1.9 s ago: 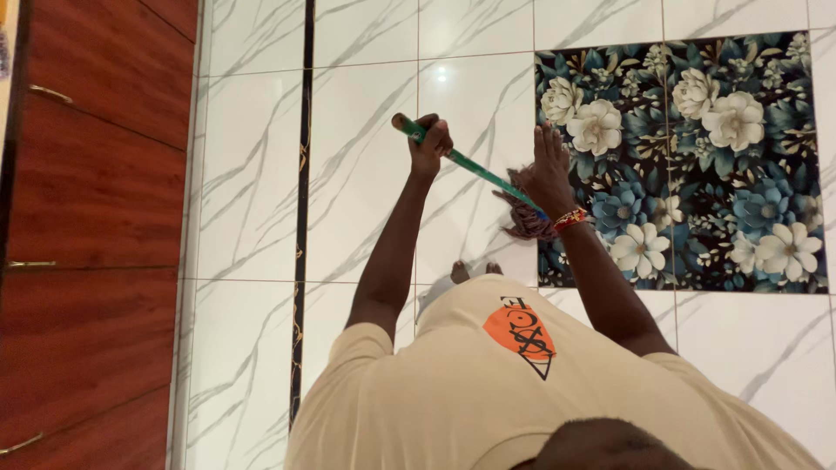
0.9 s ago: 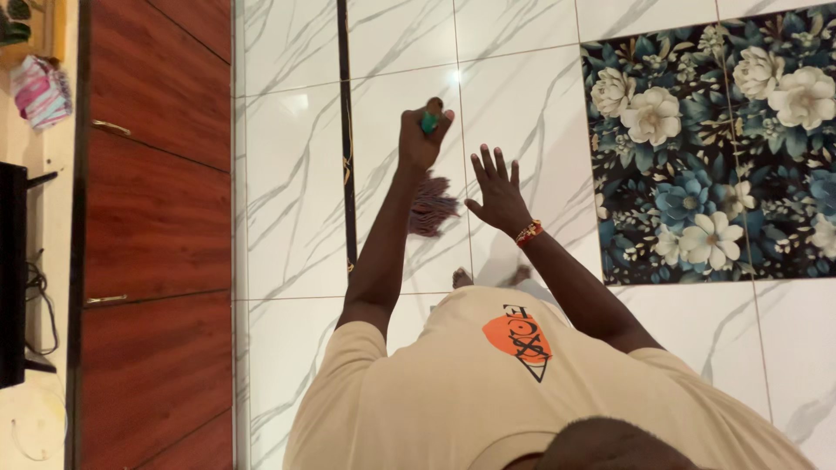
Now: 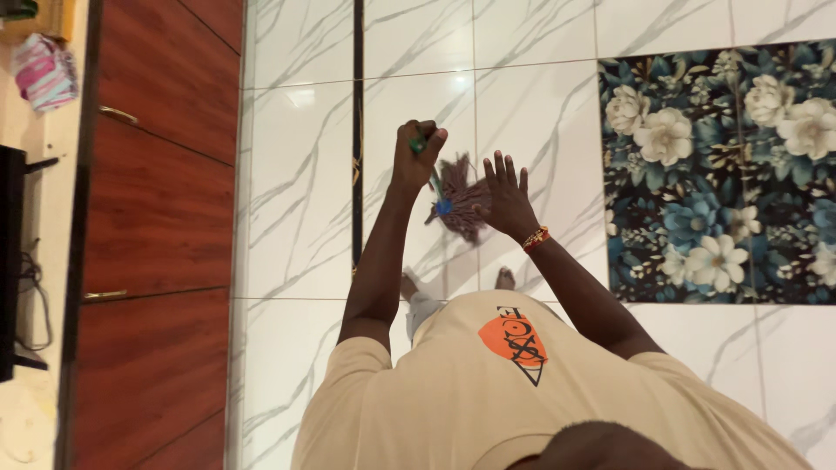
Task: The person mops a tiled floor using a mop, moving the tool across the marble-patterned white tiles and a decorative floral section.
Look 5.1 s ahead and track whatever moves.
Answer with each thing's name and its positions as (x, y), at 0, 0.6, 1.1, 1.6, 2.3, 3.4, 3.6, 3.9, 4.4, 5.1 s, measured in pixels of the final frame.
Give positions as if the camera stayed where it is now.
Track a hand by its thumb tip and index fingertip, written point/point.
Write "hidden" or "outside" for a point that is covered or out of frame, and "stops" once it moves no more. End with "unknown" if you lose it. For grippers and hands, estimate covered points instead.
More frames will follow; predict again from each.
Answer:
string mop with green handle: (444, 205) (343, 219) (337, 216) (375, 213) (207, 239) (140, 273) (140, 270) (192, 255) (257, 254) (206, 284)
left hand: (446, 130)/(425, 149) (433, 148)/(431, 146) (417, 148)/(398, 161) (283, 141)/(278, 158) (204, 168)/(196, 184) (105, 220)/(108, 236) (111, 221)/(104, 237) (159, 209)/(150, 218) (233, 223)/(223, 233) (234, 218)/(224, 230)
right hand: (474, 210)/(488, 159) (453, 205)/(472, 157) (440, 208)/(457, 159) (417, 212)/(431, 164) (320, 239)/(323, 192) (228, 267)/(238, 217) (232, 268)/(234, 223) (260, 261)/(267, 219) (303, 256)/(310, 214) (319, 266)/(327, 230)

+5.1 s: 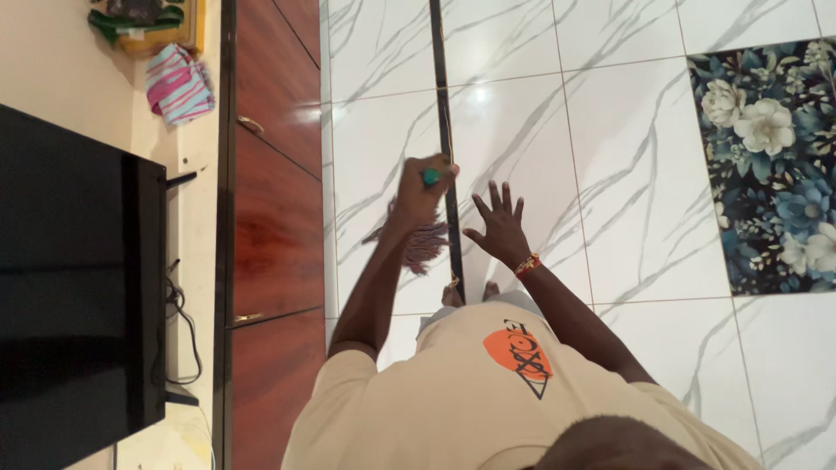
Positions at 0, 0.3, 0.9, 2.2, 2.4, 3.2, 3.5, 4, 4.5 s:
string mop with green handle: (418, 239) (403, 236) (520, 213) (822, 180) outside outside (832, 165) outside outside
left hand: (456, 167)/(438, 182) (499, 178)/(493, 176) (609, 153)/(589, 163) outside/(815, 125) outside/(815, 120) outside outside outside outside
right hand: (466, 234)/(478, 197) (486, 230)/(495, 191) (556, 221)/(561, 176) (730, 190)/(748, 139) (763, 179)/(789, 128) (809, 175)/outside (827, 173)/outside outside outside

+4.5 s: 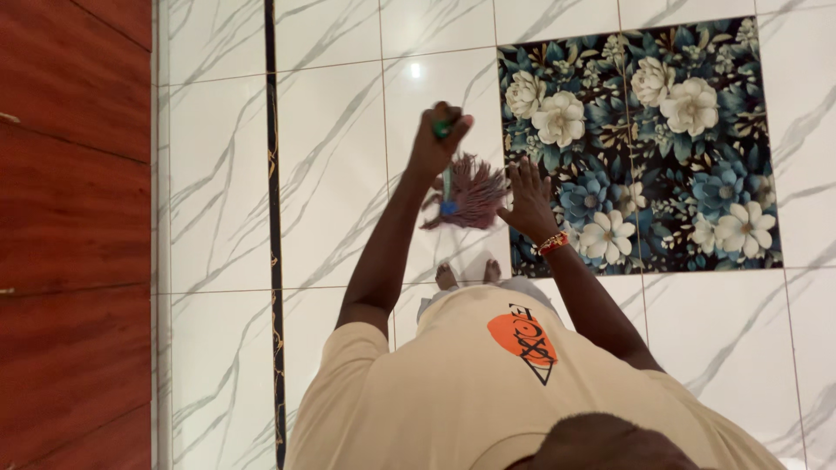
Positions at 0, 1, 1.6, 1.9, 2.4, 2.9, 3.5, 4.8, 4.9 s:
string mop with green handle: (449, 204) (501, 212) (543, 194) (514, 201) (537, 215) (705, 217) (762, 211) outside outside
left hand: (471, 117)/(449, 134) (555, 135)/(542, 144) (499, 119)/(484, 139) (551, 123)/(534, 138) (712, 139)/(700, 136) (730, 105)/(720, 111) outside/(817, 137) outside outside
right hand: (498, 210)/(514, 164) (525, 209)/(544, 161) (529, 208)/(550, 162) (540, 212)/(563, 165) (623, 218)/(645, 168) (689, 211)/(718, 161) (726, 209)/(756, 160) outside outside

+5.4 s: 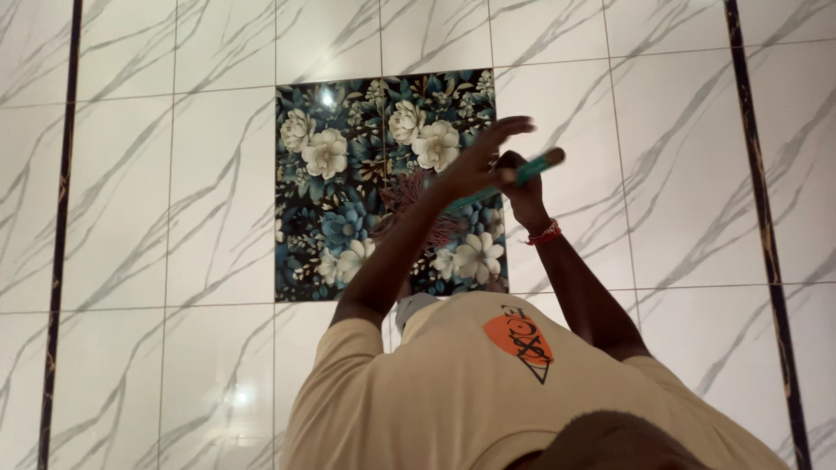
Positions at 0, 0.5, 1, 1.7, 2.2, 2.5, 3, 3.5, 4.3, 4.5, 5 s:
string mop with green handle: (453, 206) (526, 207) (616, 216) (564, 212) (646, 215) (685, 218) (601, 214) (642, 223) (758, 222) (747, 218) outside
left hand: (514, 177)/(530, 129) (515, 206)/(499, 165) (544, 217)/(530, 177) (533, 219)/(524, 180) (592, 216)/(578, 174) (607, 213)/(588, 172) (594, 212)/(573, 172) (626, 212)/(605, 173) (682, 221)/(661, 178) (706, 221)/(696, 176) (815, 211)/(801, 166)
right hand: (496, 178)/(500, 172) (570, 177)/(569, 181) (584, 185)/(615, 195) (647, 150)/(656, 168) (702, 141)/(714, 162) (744, 144)/(754, 159) (707, 163)/(716, 180) (789, 160)/(797, 182) outside outside outside

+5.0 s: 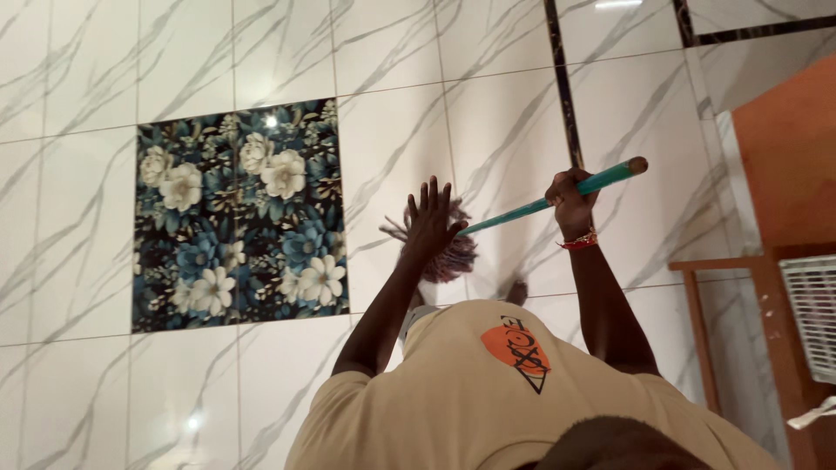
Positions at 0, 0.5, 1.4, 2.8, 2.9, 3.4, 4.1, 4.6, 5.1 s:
string mop with green handle: (473, 228) (630, 215) (591, 230) (809, 211) (811, 213) (773, 212) outside outside outside
left hand: (467, 224)/(447, 183) (563, 219)/(545, 177) (584, 226)/(564, 185) (714, 229)/(699, 185) (712, 228)/(698, 184) (740, 220)/(729, 175) outside/(829, 172) outside outside
right hand: (560, 177)/(564, 190) (678, 156)/(691, 171) (709, 178)/(715, 199) (797, 173)/(830, 187) (800, 175)/(831, 192) outside outside outside outside

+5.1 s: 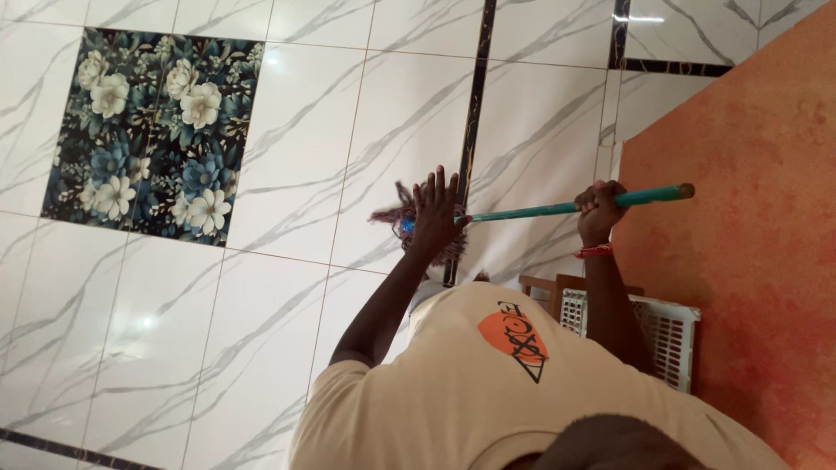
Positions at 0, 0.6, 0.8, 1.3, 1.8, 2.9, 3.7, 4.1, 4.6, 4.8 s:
string mop with green handle: (473, 218) (550, 230) (573, 233) (454, 217) (342, 221) (401, 211) (224, 193) (249, 217) (312, 224) (284, 216)
left hand: (472, 220)/(454, 175) (474, 223)/(460, 174) (473, 224)/(460, 176) (446, 214)/(430, 166) (419, 215)/(403, 168) (382, 221)/(361, 173) (299, 222)/(277, 176) (309, 237)/(288, 192) (293, 235)/(275, 190) (266, 232)/(244, 188)
right hand: (604, 180)/(604, 196) (693, 155)/(693, 180) (693, 163)/(666, 161) (555, 158)/(563, 166) (482, 179)/(485, 191) (635, 174)/(619, 192) (368, 189)/(368, 200) (415, 189)/(413, 198) (498, 205)/(488, 219) (444, 180)/(434, 201)

